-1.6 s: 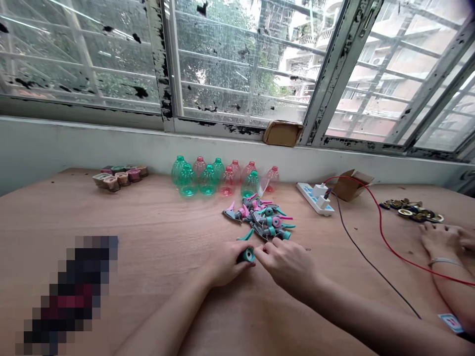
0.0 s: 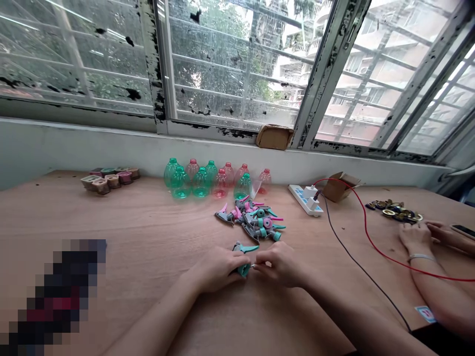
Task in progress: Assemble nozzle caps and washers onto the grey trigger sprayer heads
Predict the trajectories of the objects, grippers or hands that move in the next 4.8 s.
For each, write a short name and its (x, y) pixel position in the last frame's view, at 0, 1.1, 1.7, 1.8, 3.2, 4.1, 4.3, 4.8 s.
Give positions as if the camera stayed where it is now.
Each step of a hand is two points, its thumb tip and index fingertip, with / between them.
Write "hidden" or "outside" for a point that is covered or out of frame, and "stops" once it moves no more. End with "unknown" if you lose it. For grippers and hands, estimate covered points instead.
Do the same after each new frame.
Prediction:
thin metal pick tool: (252, 265) (253, 260) (253, 261) (253, 259) (251, 255) (258, 254) (301, 252) (315, 263)
white washer: (246, 270) (246, 267) (246, 268) (244, 265) (243, 257) (250, 252) (293, 246) (303, 260)
left hand: (244, 278)/(251, 270) (244, 272)/(249, 268) (245, 274)/(254, 267) (244, 273)/(253, 264) (244, 267)/(251, 257) (246, 265)/(248, 258) (245, 266)/(248, 258) (238, 264)/(246, 253)
right hand: (257, 264)/(261, 269) (259, 258)/(263, 264) (259, 260)/(265, 265) (260, 261)/(266, 266) (257, 256)/(254, 258) (269, 258)/(263, 260) (303, 254)/(299, 256) (321, 267)/(316, 266)

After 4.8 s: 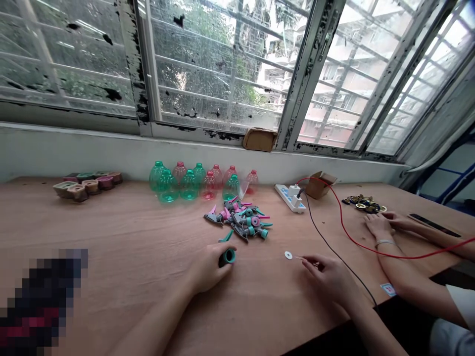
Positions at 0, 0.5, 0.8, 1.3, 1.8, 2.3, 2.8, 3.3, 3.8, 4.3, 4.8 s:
grey and teal sprayer head: (226, 255) (170, 235) (161, 231) (161, 237) stops
thin metal pick tool: (299, 257) (241, 234) (235, 234) (237, 235) (237, 236) (237, 233) (235, 251) (233, 254) (235, 258) stops
grey and pink sprayer head: (213, 217) (213, 217) (213, 217) (216, 217) (210, 231) (220, 253) (219, 251) (220, 257) stops
left hand: (228, 264)/(235, 253) (187, 237)/(182, 238) (186, 234)/(181, 225) (221, 229)/(226, 221) (213, 237)/(213, 225) (222, 262)/(229, 253) (226, 263)/(232, 253) (230, 267)/(232, 262) (227, 272)/(234, 264) stops
right hand: (304, 260)/(300, 260) (245, 235)/(242, 235) (239, 238)/(234, 235) (239, 238)/(234, 236) (240, 240)/(234, 239) (243, 236)/(237, 235) (242, 250)/(243, 255) (243, 257)/(243, 261) (242, 258)/(248, 266) (240, 260)/(238, 263) (239, 261)/(238, 265)

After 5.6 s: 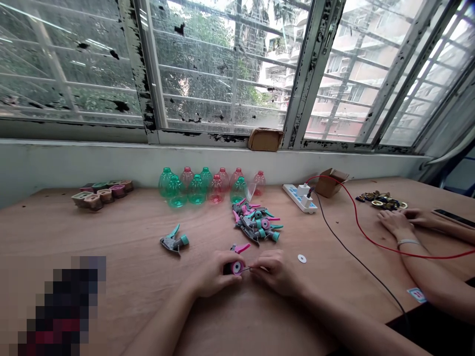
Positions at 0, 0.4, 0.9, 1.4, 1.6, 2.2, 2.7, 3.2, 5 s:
thin metal pick tool: (247, 268) (247, 269) (247, 263) (250, 257) (250, 258) (256, 254) (310, 252) (307, 240) hidden
grey and pink sprayer head: (232, 266) (232, 265) (233, 259) (235, 257) (237, 259) (237, 257) (236, 254) (236, 255) (183, 240)
white washer: (237, 267) (236, 266) (237, 260) (241, 257) (243, 258) (250, 252) (302, 255) (303, 259) (303, 259)
left hand: (242, 280)/(246, 270) (242, 280)/(246, 268) (244, 270)/(244, 259) (247, 265)/(248, 252) (249, 266)/(251, 253) (248, 266)/(248, 244) (244, 258)/(247, 247) (246, 262)/(245, 248) (233, 259)/(237, 253)
right hand: (252, 269)/(249, 272) (252, 270)/(247, 273) (256, 267)/(248, 265) (258, 261)/(250, 259) (256, 261)/(249, 260) (262, 257)/(258, 254) (317, 254)/(312, 255) (313, 240)/(311, 244) (272, 237)/(280, 240)

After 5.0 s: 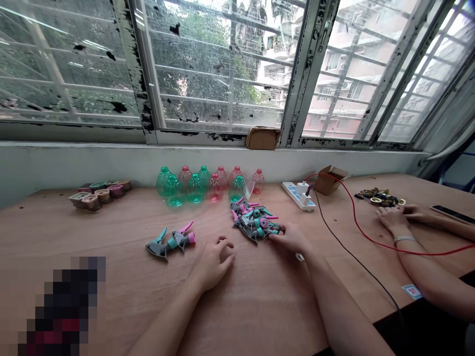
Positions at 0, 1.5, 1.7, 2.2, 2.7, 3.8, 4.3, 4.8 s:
thin metal pick tool: hidden (242, 249) (244, 245) (245, 252) (242, 252) (247, 261) (246, 260) (244, 257)
grey and teal sprayer head: (271, 230) (226, 246) (226, 249) (228, 255) (231, 256) (232, 260) (229, 258) (230, 255)
white washer: hidden (230, 247) (230, 250) (233, 256) (235, 258) (237, 262) (234, 260) (236, 257)
left hand: (231, 257)/(236, 250) (234, 254)/(232, 253) (237, 258)/(232, 256) (237, 266)/(236, 258) (235, 265)/(237, 262) (234, 268)/(240, 263) (236, 266)/(239, 263) (234, 265)/(237, 260)
right hand: (271, 235)/(279, 238) (246, 248)/(245, 247) (247, 244)/(246, 239) (253, 251)/(251, 254) (255, 252)/(256, 256) (252, 259)/(252, 264) stops

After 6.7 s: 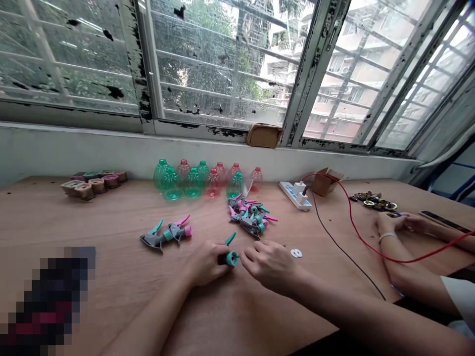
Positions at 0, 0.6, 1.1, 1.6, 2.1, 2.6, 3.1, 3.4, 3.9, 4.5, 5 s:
thin metal pick tool: (240, 257) (241, 262) (239, 260) (239, 251) (241, 255) (240, 259) (240, 258) (241, 257) (241, 256) (241, 255) (264, 245)
white washer: (233, 258) (233, 265) (231, 258) (231, 255) (234, 260) (232, 262) (232, 257) (232, 256) (233, 255) (233, 256) (257, 243)
left hand: (229, 265)/(229, 267) (228, 267)/(237, 269) (229, 263)/(232, 267) (231, 262)/(232, 260) (229, 264)/(235, 265) (228, 265)/(233, 267) (228, 263)/(236, 263) (229, 261)/(236, 263) (229, 260)/(235, 261) (232, 262)/(237, 261) (232, 263)/(234, 262)
right hand: (251, 260)/(248, 262) (246, 262)/(242, 265) (245, 263)/(238, 264) (251, 252)/(245, 253) (251, 257)/(252, 263) (248, 259)/(248, 265) (245, 259)/(240, 261) (246, 259)/(240, 262) (247, 259)/(242, 259) (245, 256)/(239, 260) (266, 245)/(265, 251)

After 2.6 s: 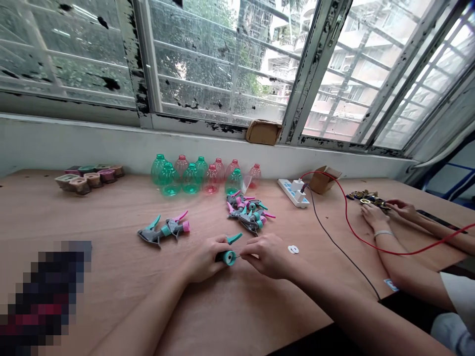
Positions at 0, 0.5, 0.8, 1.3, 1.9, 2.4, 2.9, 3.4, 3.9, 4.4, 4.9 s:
thin metal pick tool: (238, 255) (238, 254) (239, 253) (239, 251) (239, 251) (261, 241) (301, 247) (265, 209) hidden hidden hidden
grey and teal sprayer head: (225, 255) (225, 251) (226, 251) (225, 249) (225, 251) (226, 250) (225, 250) (223, 246) (214, 241) (196, 230) (190, 220)
white washer: (230, 258) (230, 252) (230, 252) (231, 251) (231, 252) (255, 239) (293, 248) stops
grey and teal sprayer head: (249, 223) (249, 223) (249, 223) (249, 223) (249, 223) (249, 223) (249, 223) (249, 223) (247, 221) (247, 224) (241, 230)
left hand: (226, 261)/(231, 263) (226, 258)/(234, 258) (227, 257)/(234, 259) (227, 256)/(233, 256) (230, 258)/(235, 256) (230, 258)/(232, 258) (230, 258)/(231, 258) (226, 254)/(229, 254) (227, 248)/(220, 244) (202, 234)/(200, 231) (193, 228)/(196, 222)
right hand: (245, 255)/(246, 261) (243, 255)/(238, 257) (244, 255)/(238, 258) (245, 255)/(240, 255) (243, 252)/(237, 256) (264, 241)/(262, 247) (305, 249)/(309, 257) (264, 213)/(258, 212) (247, 221)/(248, 216) (243, 230)/(250, 213) (246, 230)/(249, 230)

